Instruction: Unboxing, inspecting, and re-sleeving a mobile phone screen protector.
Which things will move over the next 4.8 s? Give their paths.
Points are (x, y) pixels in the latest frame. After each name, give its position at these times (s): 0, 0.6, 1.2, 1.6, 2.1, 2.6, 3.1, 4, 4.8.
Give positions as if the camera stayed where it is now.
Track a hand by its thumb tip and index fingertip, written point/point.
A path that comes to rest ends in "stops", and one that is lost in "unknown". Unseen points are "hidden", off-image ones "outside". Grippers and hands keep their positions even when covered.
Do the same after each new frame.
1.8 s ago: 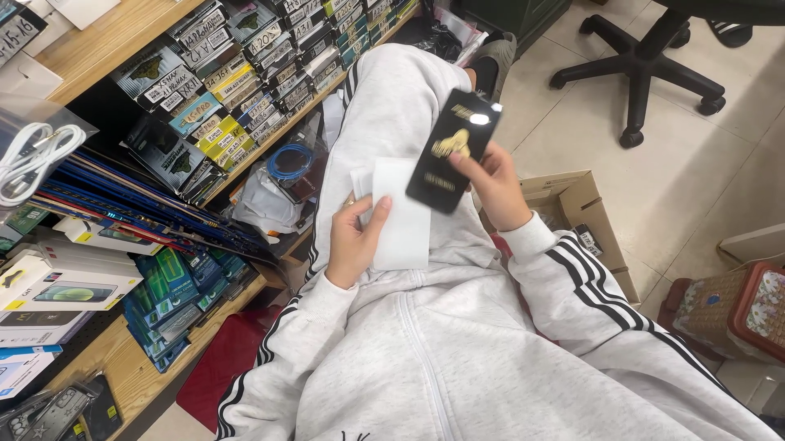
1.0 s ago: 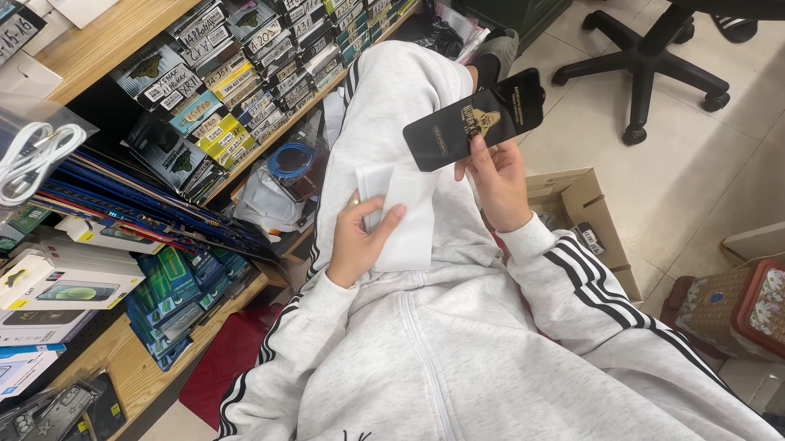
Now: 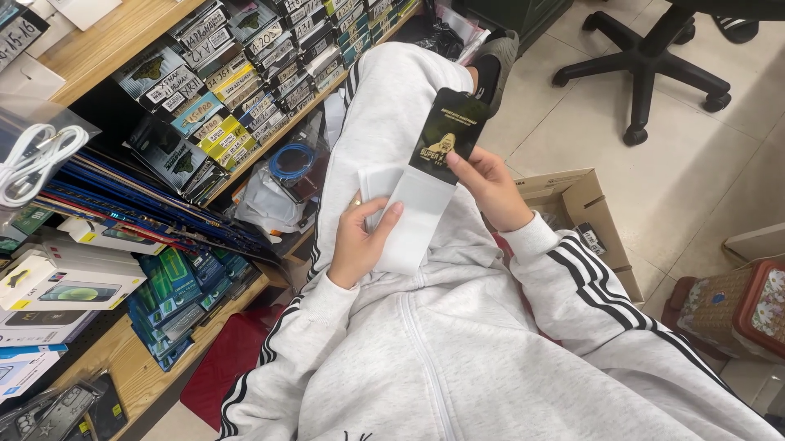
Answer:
black screen protector with gold logo: (442, 147) (427, 168) (427, 174) (421, 202) hidden hidden hidden hidden hidden
white translucent sleeve: (415, 220) (412, 221) (418, 203) (419, 204) (565, 194) (550, 247) (554, 251) hidden hidden
stack of sleeved screen protectors: (375, 194) (376, 193) (376, 193) (376, 193) (390, 219) (392, 219) (389, 220) (378, 207) (375, 202)
left hand: (403, 206)/(405, 207) (402, 204)/(403, 207) (401, 200)/(405, 200) (391, 200)/(400, 199) (389, 197)/(407, 197) (392, 200)/(410, 199) (390, 201)/(408, 200) (401, 208)/(400, 188) (410, 212)/(408, 207)
right hand: (444, 150)/(429, 152) (431, 174)/(459, 97) (435, 171)/(450, 112) (433, 178)/(434, 142) (594, 184)/(600, 181) (566, 249)/(570, 245) (572, 263)/(576, 255) (427, 169)/(424, 150) (436, 165)/(435, 190)

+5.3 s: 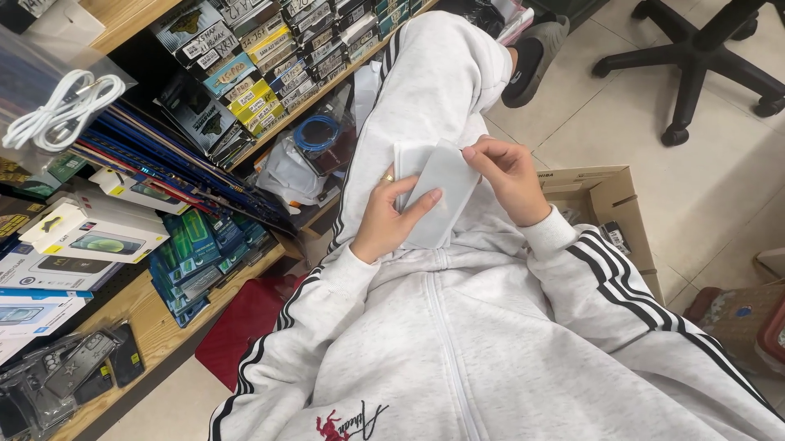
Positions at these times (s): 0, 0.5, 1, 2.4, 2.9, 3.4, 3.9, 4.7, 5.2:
black screen protector with gold logo: hidden (464, 150) (509, 123) (461, 146) (456, 143) (453, 141) (460, 146) stops
white translucent sleeve: (438, 196) (436, 192) (428, 180) (418, 181) (415, 181) (413, 180) (419, 184) stops
stack of sleeved screen protectors: (410, 175) (408, 171) (404, 182) (409, 204) stops
left hand: (444, 193)/(440, 197) (437, 181)/(439, 186) (430, 170)/(435, 195) (412, 162)/(416, 198) (413, 162)/(418, 195) (405, 164)/(410, 194) (412, 175)/(423, 182) (418, 160)/(420, 197) (410, 173)/(422, 183)
right hand: (463, 148)/(461, 166) (476, 137)/(475, 146) (535, 97)/(518, 120) (448, 192)/(421, 166) (487, 147)/(487, 97) (445, 222)/(417, 205) (476, 152)/(499, 88) (457, 177)/(449, 126) (477, 147)/(496, 89)

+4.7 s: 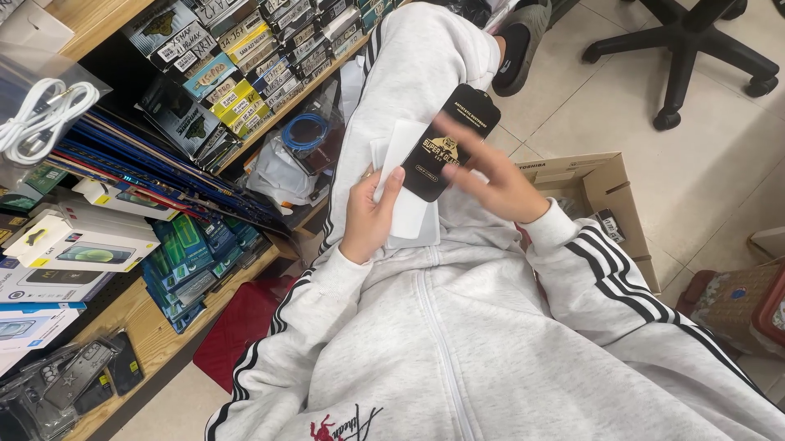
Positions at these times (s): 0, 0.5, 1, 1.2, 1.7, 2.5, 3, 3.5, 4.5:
black screen protector with gold logo: (448, 142) (446, 142) (441, 134) (440, 135) (442, 133) (443, 138) (455, 142) (447, 156) (476, 114)
white translucent sleeve: (407, 181) (407, 181) (401, 178) (401, 178) (401, 178) (404, 180) (408, 183) (407, 202) (416, 205)
stack of sleeved screen protectors: (399, 203) (398, 203) (397, 202) (396, 203) (397, 201) (397, 203) (399, 204) (384, 186) (389, 181)
left hand: (405, 157)/(409, 194) (398, 170)/(411, 180) (397, 159)/(405, 193) (396, 158)/(408, 192) (393, 166)/(398, 196) (395, 170)/(406, 187) (407, 161)/(411, 195) (406, 167)/(418, 183) (419, 175)/(423, 185)
right hand: (446, 172)/(436, 120) (465, 141)/(482, 80) (442, 176)/(422, 135) (461, 147)/(480, 77) (432, 199)/(405, 174) (461, 147)/(482, 85) (449, 151)/(445, 155) (435, 163)/(433, 150) (470, 131)/(473, 116)

